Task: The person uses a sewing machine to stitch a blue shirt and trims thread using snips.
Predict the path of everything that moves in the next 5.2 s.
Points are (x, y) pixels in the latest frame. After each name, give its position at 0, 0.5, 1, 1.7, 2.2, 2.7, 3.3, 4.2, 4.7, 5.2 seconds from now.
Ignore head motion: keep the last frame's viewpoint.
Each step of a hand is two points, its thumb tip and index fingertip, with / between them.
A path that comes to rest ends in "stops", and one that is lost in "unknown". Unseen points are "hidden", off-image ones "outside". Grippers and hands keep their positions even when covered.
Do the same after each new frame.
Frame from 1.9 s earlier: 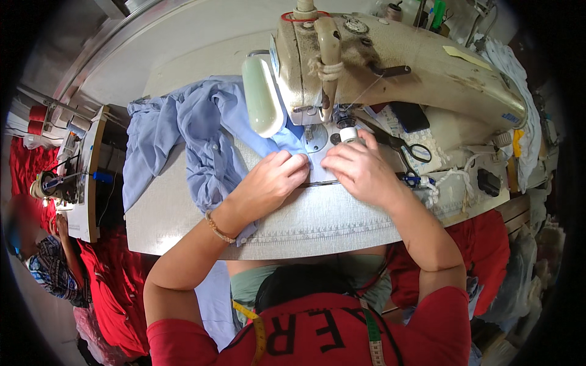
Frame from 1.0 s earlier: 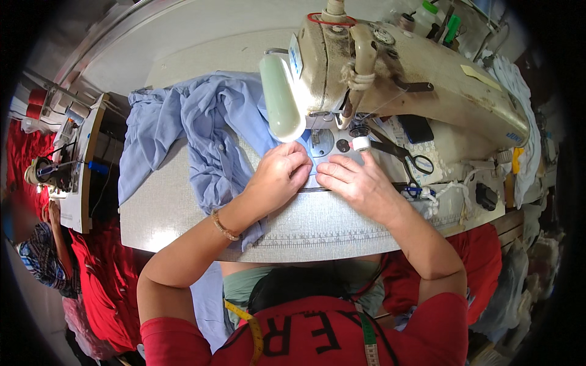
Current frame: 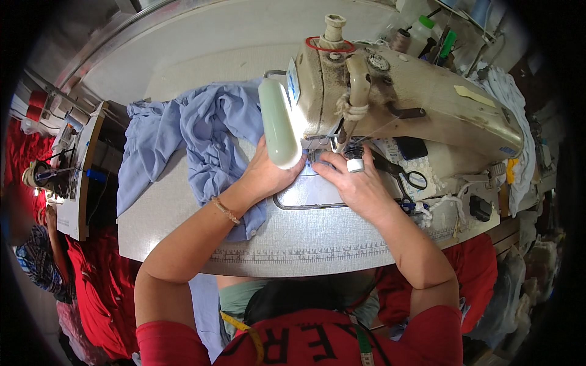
light blue shirt: (203, 135) (203, 135) (204, 134) (203, 136) (203, 136) (202, 138) (200, 138) (203, 137) (204, 139) (178, 167)
left hand: (300, 158)/(304, 142) (301, 154)/(304, 138) (296, 170)/(303, 161) (292, 171)/(305, 163) (293, 170)/(307, 162) (293, 167)/(305, 158) (293, 169)/(305, 163) (295, 166)/(305, 160) (301, 165)/(298, 136) (259, 200)/(246, 174)
right hand: (337, 176)/(319, 165) (338, 175)/(319, 165) (340, 173)/(319, 164) (339, 174)/(321, 162) (345, 173)/(322, 161) (436, 191)/(435, 175) (457, 191)/(461, 174) (523, 123)/(528, 121) (518, 143)/(514, 137) (485, 160)/(497, 143)

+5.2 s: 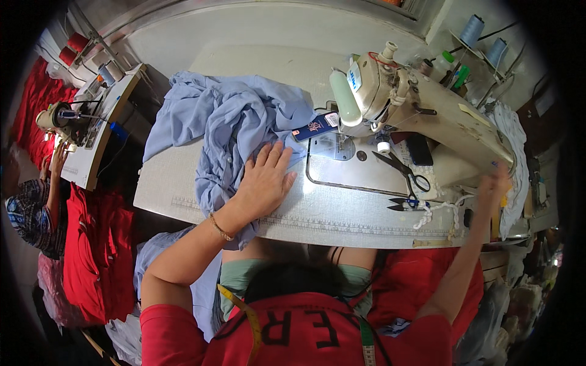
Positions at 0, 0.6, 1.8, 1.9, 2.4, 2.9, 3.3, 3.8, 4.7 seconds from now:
black thread snips: (406, 204) (383, 197) (320, 172) (326, 173) (351, 179) (339, 177) (347, 180) (354, 181) (346, 188)
left hand: (292, 175)/(285, 150) (307, 168)/(312, 155) (307, 174)/(312, 168) (306, 174)/(310, 167) (314, 182)/(313, 179) (325, 191)/(321, 192) (327, 181)/(326, 183) (325, 183)/(324, 180) (327, 183)/(324, 188)
right hand: (484, 179)/(496, 165) (387, 203)/(385, 195) (329, 173)/(331, 171) (339, 166)/(343, 165) (349, 189)/(344, 176) (329, 185)/(331, 170) (338, 182)/(339, 173) (355, 189)/(354, 180) (340, 195)/(351, 190)

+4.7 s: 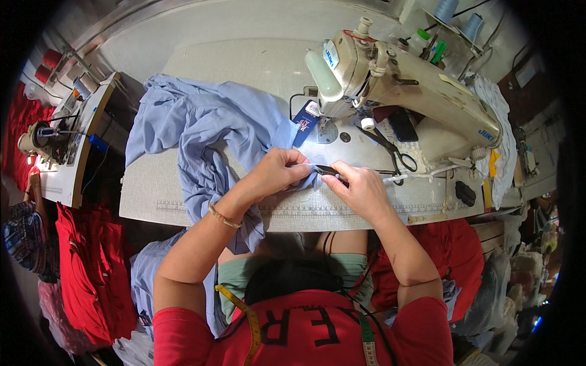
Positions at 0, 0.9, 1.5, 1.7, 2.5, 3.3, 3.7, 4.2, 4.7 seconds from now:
black thread snips: (330, 172) (330, 173) (326, 167) (355, 150) (324, 194) (330, 190) (329, 192) (320, 190) (369, 156)
left hand: (311, 169)/(307, 175) (310, 166)/(310, 172) (308, 164)/(309, 170) (309, 164)/(311, 168) (306, 170)/(309, 185) (307, 177)/(309, 186) (308, 177)/(311, 187) (308, 178)/(310, 188) (307, 182)/(309, 192)
right hand: (325, 180)/(335, 173) (323, 181)/(326, 178) (328, 170)/(328, 173) (345, 157)/(341, 156) (325, 185)/(321, 173) (322, 197)/(318, 196) (319, 196)/(310, 186) (320, 190)/(319, 199) (363, 165)/(364, 157)

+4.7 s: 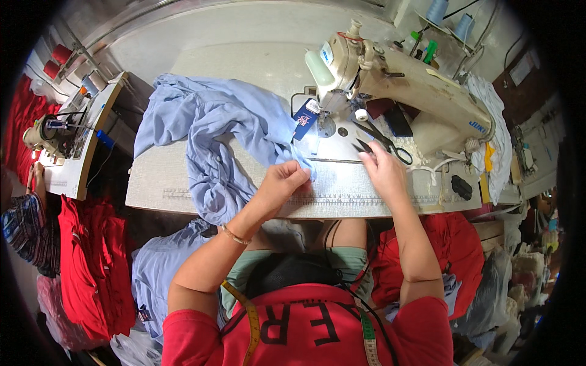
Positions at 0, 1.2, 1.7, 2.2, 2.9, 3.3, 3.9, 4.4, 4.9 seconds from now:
light blue shirt: (211, 124) (218, 177) (179, 160) (102, 190) (211, 168) (214, 163) (196, 192) (137, 293) (106, 300)
black thread snips: (365, 149) (374, 159) stops
left hand: (308, 173)/(310, 182) (219, 141)/(207, 130) (110, 101)/(106, 85) unknown
right hand: (360, 158)/(361, 151) (294, 163)/(285, 147) (265, 194)/(259, 170) (174, 223)/(169, 188) (260, 152)/(258, 135) (281, 118)/(292, 100) (314, 148)/(300, 121) (190, 138)/(183, 111) (113, 207)/(106, 196)

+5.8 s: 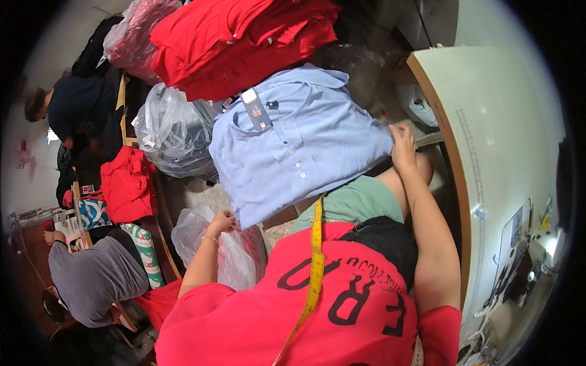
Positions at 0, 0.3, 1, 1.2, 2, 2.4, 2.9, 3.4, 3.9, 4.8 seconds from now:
light blue shirt: (293, 142) (290, 137) (295, 135) (295, 132) (292, 129) (292, 128) (290, 128) (291, 130) (365, 185) (365, 185)
left hand: (234, 213)/(234, 211) (288, 183)/(287, 165) (287, 124)/(282, 114) (288, 124)/(282, 122) (267, 130)/(266, 124) (273, 129)/(270, 127) (273, 124)/(270, 124) (271, 125)/(269, 121) (306, 168)/(306, 149) (457, 271)/(460, 274)
right hand: (392, 143)/(388, 129) (324, 191)/(310, 183) (310, 192)/(298, 172) (303, 187)/(288, 163) (307, 188)/(292, 163) (308, 190)/(292, 164) (307, 190)/(293, 162) (309, 192)/(297, 165) (367, 218)/(364, 193) (353, 360)/outside

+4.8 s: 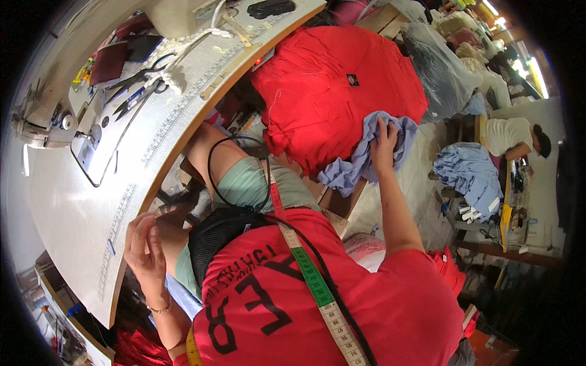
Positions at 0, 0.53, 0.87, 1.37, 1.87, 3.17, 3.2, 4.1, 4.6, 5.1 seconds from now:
light blue shirt: (371, 151) (440, 107) (59, 169) (38, 268) (98, 248) (100, 260) (99, 262) (64, 245) (62, 247) (59, 253)
left hand: (154, 226)/(153, 220) (217, 232)/(182, 170) (16, 218)/(19, 188) unknown

